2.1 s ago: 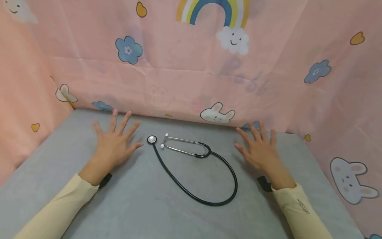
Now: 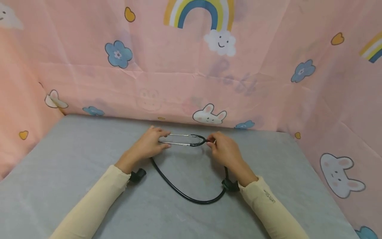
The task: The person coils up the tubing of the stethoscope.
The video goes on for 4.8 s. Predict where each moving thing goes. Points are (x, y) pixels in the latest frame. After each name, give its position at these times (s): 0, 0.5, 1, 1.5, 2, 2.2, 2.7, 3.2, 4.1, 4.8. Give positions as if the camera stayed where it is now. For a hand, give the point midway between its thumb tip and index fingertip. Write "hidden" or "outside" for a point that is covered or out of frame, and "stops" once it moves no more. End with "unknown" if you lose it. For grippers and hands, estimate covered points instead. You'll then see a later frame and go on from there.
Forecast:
black stethoscope: (192, 149) (191, 149) (192, 148) (191, 142) (192, 146) (195, 151) (198, 156) (198, 145) (180, 133) (189, 143)
left hand: (177, 140) (174, 138) (176, 137) (173, 133) (176, 135) (182, 142) (198, 154) (200, 145) (180, 130) (194, 143)
right hand: (212, 143) (211, 140) (212, 137) (219, 133) (219, 130) (216, 133) (214, 140) unknown

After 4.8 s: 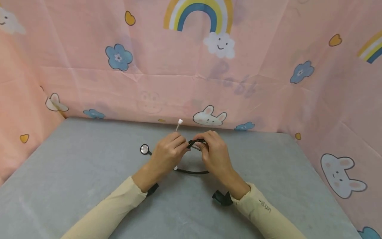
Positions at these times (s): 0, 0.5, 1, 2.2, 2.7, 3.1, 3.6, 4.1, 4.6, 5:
black stethoscope: (190, 144) (185, 133) (195, 145) (182, 132) (184, 129) (172, 118) (167, 118) (180, 136) (188, 150) (188, 145)
left hand: (195, 144) (183, 133) (190, 146) (183, 135) (182, 131) (170, 120) (168, 119) (182, 137) (188, 151) (189, 146)
right hand: (200, 140) (209, 133) (206, 114) (187, 117) (184, 128) (176, 134) (178, 137) (187, 131) (193, 136) (194, 131)

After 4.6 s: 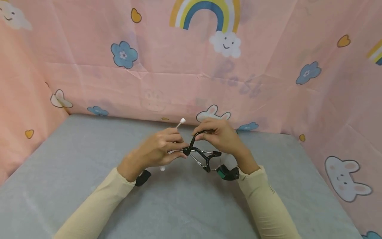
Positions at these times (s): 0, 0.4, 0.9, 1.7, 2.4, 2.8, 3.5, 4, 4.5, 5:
black stethoscope: (192, 150) (192, 145) (189, 149) (169, 124) (184, 144) (191, 155) (191, 152) (183, 136) (171, 123) (168, 121)
left hand: (192, 151) (193, 146) (191, 148) (172, 122) (189, 145) (194, 155) (196, 151) (188, 138) (173, 122) (172, 119)
right hand: (198, 136) (198, 130) (197, 132) (179, 151) (192, 139) (200, 141) (198, 136) (203, 132) (190, 141) (182, 147)

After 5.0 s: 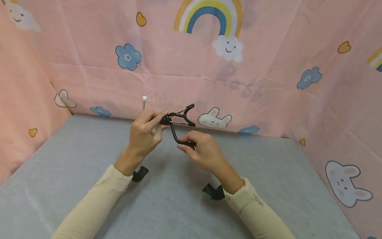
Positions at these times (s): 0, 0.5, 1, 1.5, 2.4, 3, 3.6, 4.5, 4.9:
black stethoscope: (171, 119) (171, 120) (172, 123) (184, 139) (191, 144) (186, 139) (173, 122) (170, 121) (183, 138)
left hand: (175, 117) (175, 119) (176, 124) (188, 139) (195, 145) (192, 140) (178, 120) (173, 119) (187, 135)
right hand: (184, 145) (184, 148) (184, 150) (195, 137) (201, 132) (196, 133) (192, 131) (179, 145) (192, 136)

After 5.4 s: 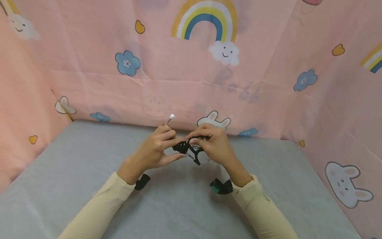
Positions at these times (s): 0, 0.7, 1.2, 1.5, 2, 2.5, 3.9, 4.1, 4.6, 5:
black stethoscope: (184, 147) (178, 132) (171, 124) (166, 119) (167, 121) (170, 125) (185, 127) (184, 127) (184, 129) (180, 126)
left hand: (191, 148) (184, 131) (177, 122) (172, 118) (174, 121) (176, 124) (188, 127) (187, 127) (186, 128) (183, 127)
right hand: (195, 139) (188, 141) (181, 140) (180, 143) (182, 144) (183, 143) (202, 125) (202, 124) (206, 122) (203, 127)

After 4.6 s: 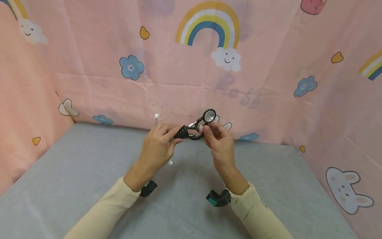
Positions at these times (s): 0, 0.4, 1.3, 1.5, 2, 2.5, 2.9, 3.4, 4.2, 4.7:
black stethoscope: (186, 132) (183, 129) (180, 129) (182, 129) (185, 130) (185, 129) (185, 129) (184, 132) (181, 134) (179, 140)
left hand: (188, 131) (185, 130) (183, 131) (183, 131) (187, 132) (186, 132) (186, 131) (186, 133) (180, 134) (176, 141)
right hand: (208, 126) (205, 131) (198, 138) (199, 137) (201, 137) (202, 132) (205, 131) (206, 129) (200, 133) (197, 140)

